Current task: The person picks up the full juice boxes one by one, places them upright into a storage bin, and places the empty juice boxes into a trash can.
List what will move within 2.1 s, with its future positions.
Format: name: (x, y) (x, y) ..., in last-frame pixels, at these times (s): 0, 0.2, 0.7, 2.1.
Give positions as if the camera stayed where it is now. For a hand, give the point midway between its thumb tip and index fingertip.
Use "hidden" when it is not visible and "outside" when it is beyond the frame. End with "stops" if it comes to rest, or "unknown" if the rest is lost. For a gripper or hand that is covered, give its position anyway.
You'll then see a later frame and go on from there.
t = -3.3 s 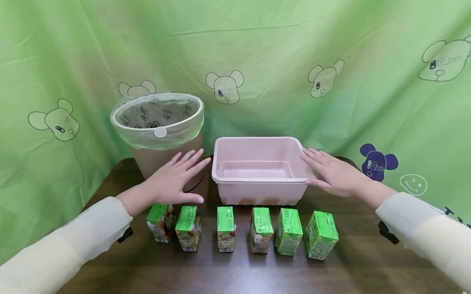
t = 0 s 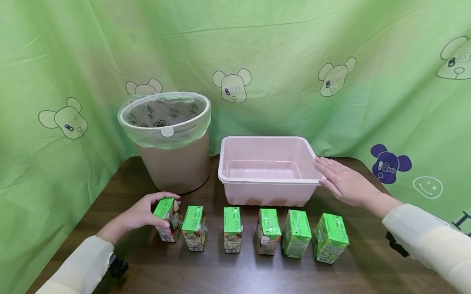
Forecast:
green-topped juice box: (168, 220) (166, 218) (159, 207) (203, 169)
left hand: (187, 210) (184, 208) (176, 197) (221, 158)

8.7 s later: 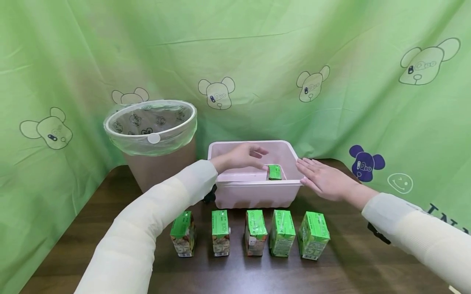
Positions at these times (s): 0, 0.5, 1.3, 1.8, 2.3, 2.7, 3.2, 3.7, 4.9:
green-topped juice box: (183, 234) (183, 234) (183, 234) (183, 234) (183, 234) (183, 234) (183, 234) (181, 226) (178, 221)
left hand: (281, 160) (265, 156) (231, 164) (213, 178) (202, 197) (200, 209) (200, 222) (201, 226) (201, 221)

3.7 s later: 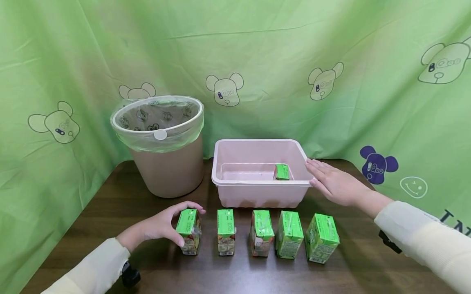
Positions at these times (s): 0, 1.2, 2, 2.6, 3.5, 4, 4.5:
green-topped juice box: (189, 232) (189, 227) (190, 197) (211, 174) (248, 150) (259, 154) (261, 161)
left hand: (207, 226) (207, 220) (210, 190) (231, 165) (269, 141) (279, 147) (282, 155)

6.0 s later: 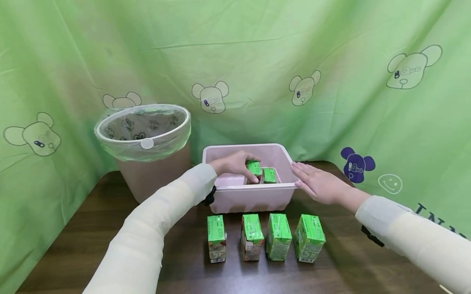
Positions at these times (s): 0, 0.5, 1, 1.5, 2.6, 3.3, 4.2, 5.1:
left hand: (271, 171) (269, 175) (270, 176) (269, 176) (264, 166) (260, 158) (243, 163) (226, 187)

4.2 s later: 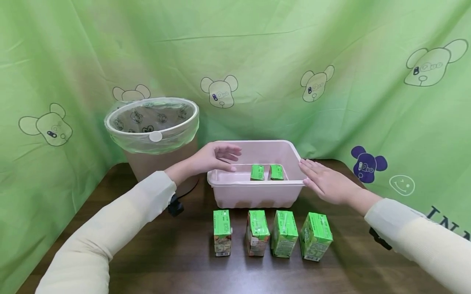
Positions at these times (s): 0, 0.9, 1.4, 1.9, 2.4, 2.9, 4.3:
left hand: (251, 159) (234, 183) (232, 204) (236, 217) (239, 224) (240, 226) (239, 221)

